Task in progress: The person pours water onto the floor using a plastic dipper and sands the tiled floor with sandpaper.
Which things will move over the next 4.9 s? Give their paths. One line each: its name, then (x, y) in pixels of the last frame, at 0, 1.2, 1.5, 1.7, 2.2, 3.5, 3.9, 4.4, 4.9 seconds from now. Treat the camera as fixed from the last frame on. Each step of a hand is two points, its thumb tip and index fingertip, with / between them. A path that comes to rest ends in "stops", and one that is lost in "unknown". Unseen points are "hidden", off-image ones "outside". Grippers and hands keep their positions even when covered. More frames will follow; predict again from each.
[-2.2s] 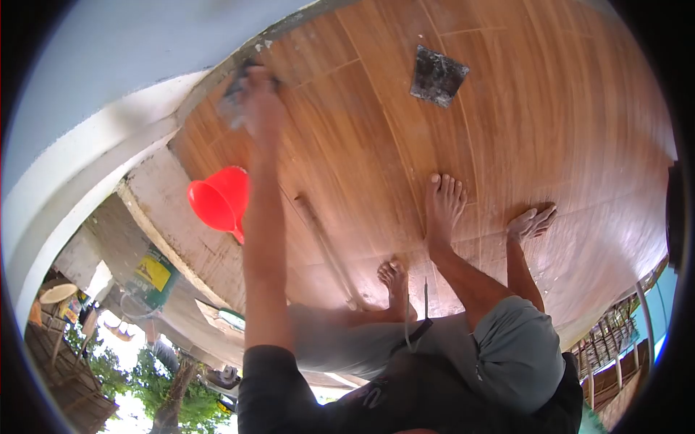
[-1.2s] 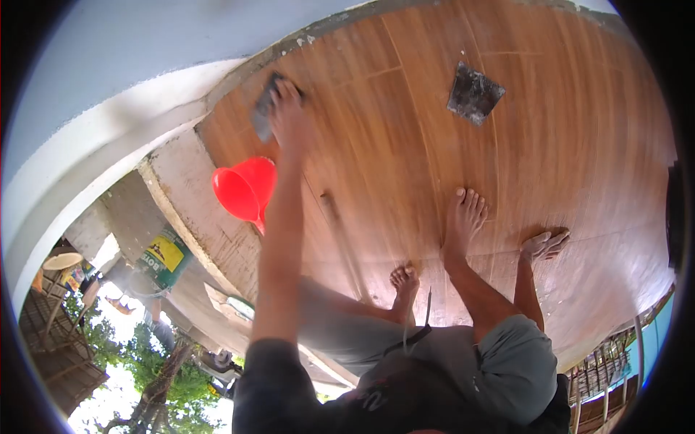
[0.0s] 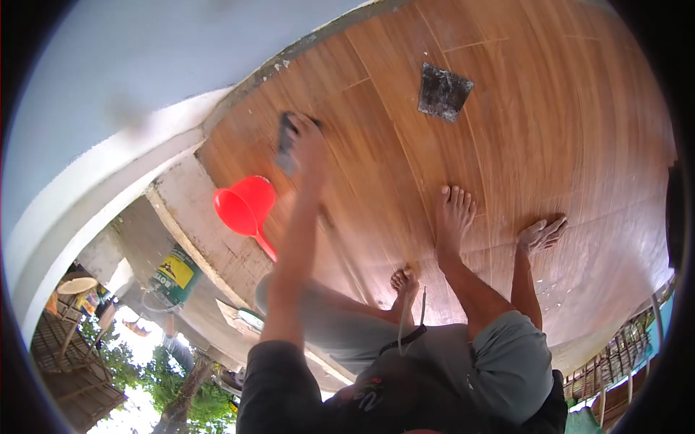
large gray sandpaper sheet: (292, 141) (276, 130) (341, 129) (350, 139) (372, 151) (304, 128) (303, 127) (303, 126) (311, 102)
small worn dark sandpaper piece: (444, 92) (435, 87) (435, 86) (433, 87) (430, 78) (445, 114) (367, 26) (405, 43) (513, 221)
left hand: (310, 134)/(296, 116) (294, 128)/(288, 103) (365, 137)/(362, 115) (376, 145)/(372, 123) (400, 160)/(397, 139) (324, 136)/(325, 109) (325, 138)/(325, 108) (325, 139)/(326, 109) (312, 128)/(312, 103)
right hand: (447, 199)/(450, 192) (452, 119)/(440, 77) (444, 114)/(432, 73) (443, 104)/(432, 67) (438, 101)/(438, 72) (433, 134)/(437, 116) (382, 43)/(365, 28) (422, 53)/(401, 34) (521, 213)/(516, 196)

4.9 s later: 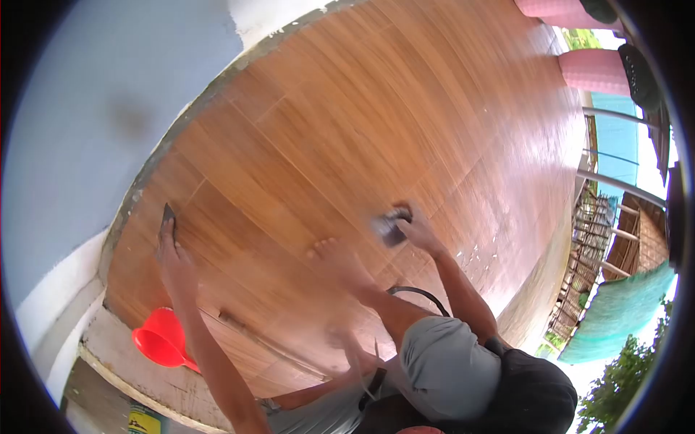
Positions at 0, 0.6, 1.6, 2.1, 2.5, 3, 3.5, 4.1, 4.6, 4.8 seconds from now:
large gray sandpaper sheet: (167, 220) (307, 207) (351, 127) (320, 71) (315, 115) (304, 55) (361, 61) (364, 44) (362, 50) (359, 75)
small worn dark sandpaper piece: (392, 226) (402, 243) stops
left hand: (177, 244)/(168, 221) (281, 208)/(283, 191) (203, 230)/(167, 201) stops
right hand: (389, 215)/(380, 205) (331, 227)/(308, 180) (330, 132)/(312, 110) (304, 100)/(288, 80) (298, 123)/(275, 104) (288, 79)/(268, 59) (336, 71)/(324, 52) (336, 57)/(325, 40) (337, 62)/(324, 43) (337, 84)/(323, 63)

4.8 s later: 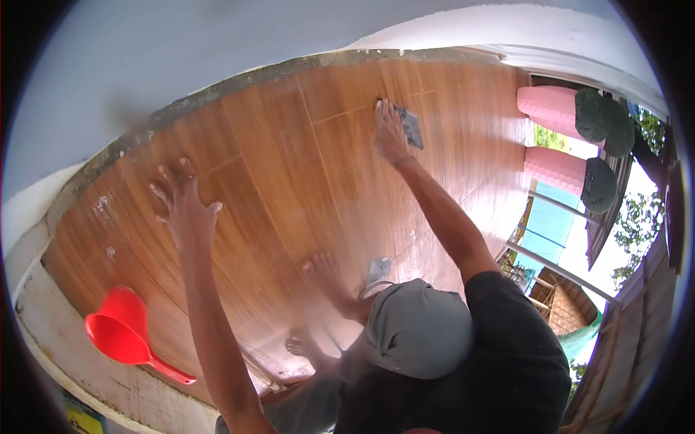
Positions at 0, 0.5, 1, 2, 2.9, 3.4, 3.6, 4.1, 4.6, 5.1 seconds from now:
large gray sandpaper sheet: (405, 126) (411, 97) (401, 88) (417, 99) (373, 84) (328, 99) (366, 95) (365, 98) (371, 138) (355, 115)
right hand: (383, 123)/(381, 100) (384, 89)/(383, 68) (376, 85)/(375, 61) (396, 101)/(390, 75) (347, 87)/(341, 58) (297, 111)/(289, 83) (340, 96)/(334, 73) (342, 109)/(328, 86) (350, 147)/(337, 119) (336, 132)/(321, 100)

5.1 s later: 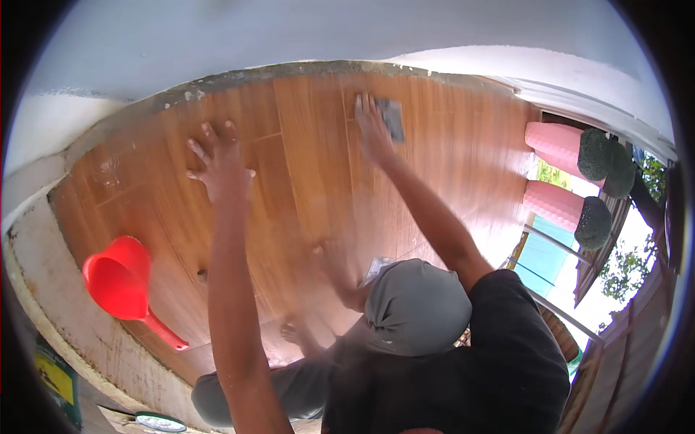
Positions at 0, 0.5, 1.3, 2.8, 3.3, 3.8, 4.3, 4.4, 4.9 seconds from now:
large gray sandpaper sheet: (386, 119) (368, 138) (349, 129) (337, 107) (389, 176) (408, 140) (389, 204) (397, 185) (400, 198)
right hand: (366, 131)/(359, 101) (351, 141)/(337, 115) (328, 140)/(314, 109) (314, 123)/(300, 98) (369, 176)/(370, 147) (390, 142)/(391, 114) (369, 213)/(367, 191) (376, 191)/(374, 168) (377, 202)/(379, 179)

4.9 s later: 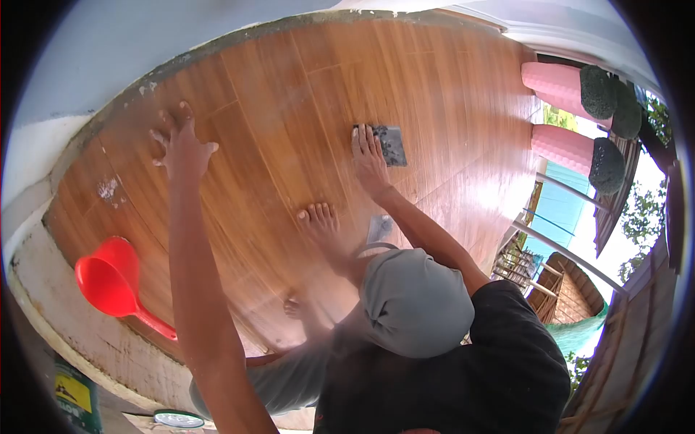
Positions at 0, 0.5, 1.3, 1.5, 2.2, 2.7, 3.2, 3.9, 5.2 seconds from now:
large gray sandpaper sheet: (383, 145) (362, 110) (362, 82) (359, 128) (388, 203) (390, 198) (392, 193) (345, 70) (290, 239)
red plastic dipper: (109, 278) (109, 278) (109, 278) (109, 278) (109, 278) (109, 278) (109, 278) (109, 278) (178, 249)
right hand: (359, 154)/(356, 129) (337, 123)/(332, 95) (339, 97)/(329, 68) (336, 135)/(325, 108) (368, 207)/(365, 182) unknown

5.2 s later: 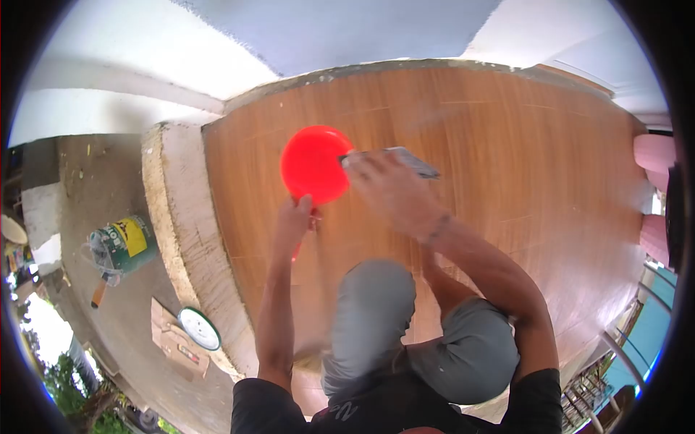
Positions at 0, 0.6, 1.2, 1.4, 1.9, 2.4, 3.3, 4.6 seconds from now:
large gray sandpaper sheet: (400, 164) (408, 153) (433, 218) (429, 205) (434, 226) (439, 223) (472, 202) (464, 158)
red plastic dipper: (317, 166) (364, 154) (276, 204) (254, 229) (251, 240) stops
long wooden-handled tool: (333, 256) (333, 256) (333, 256) (333, 256) (333, 256) (308, 265) (293, 290) (292, 290)
left hand: (308, 196)/(314, 203) (351, 189)/(344, 188) (275, 232)/(283, 236) (258, 256)/(267, 257) (266, 276)/(253, 270) (318, 285)/(301, 271) (310, 305)/(291, 293) (302, 298)/(278, 280)
right hand: (366, 190)/(353, 164) (370, 186)/(373, 179) (412, 221)/(406, 202) (411, 217)/(402, 199) (419, 235)/(410, 215) (417, 231)/(410, 212) (451, 213)/(451, 187) (447, 166)/(438, 142)

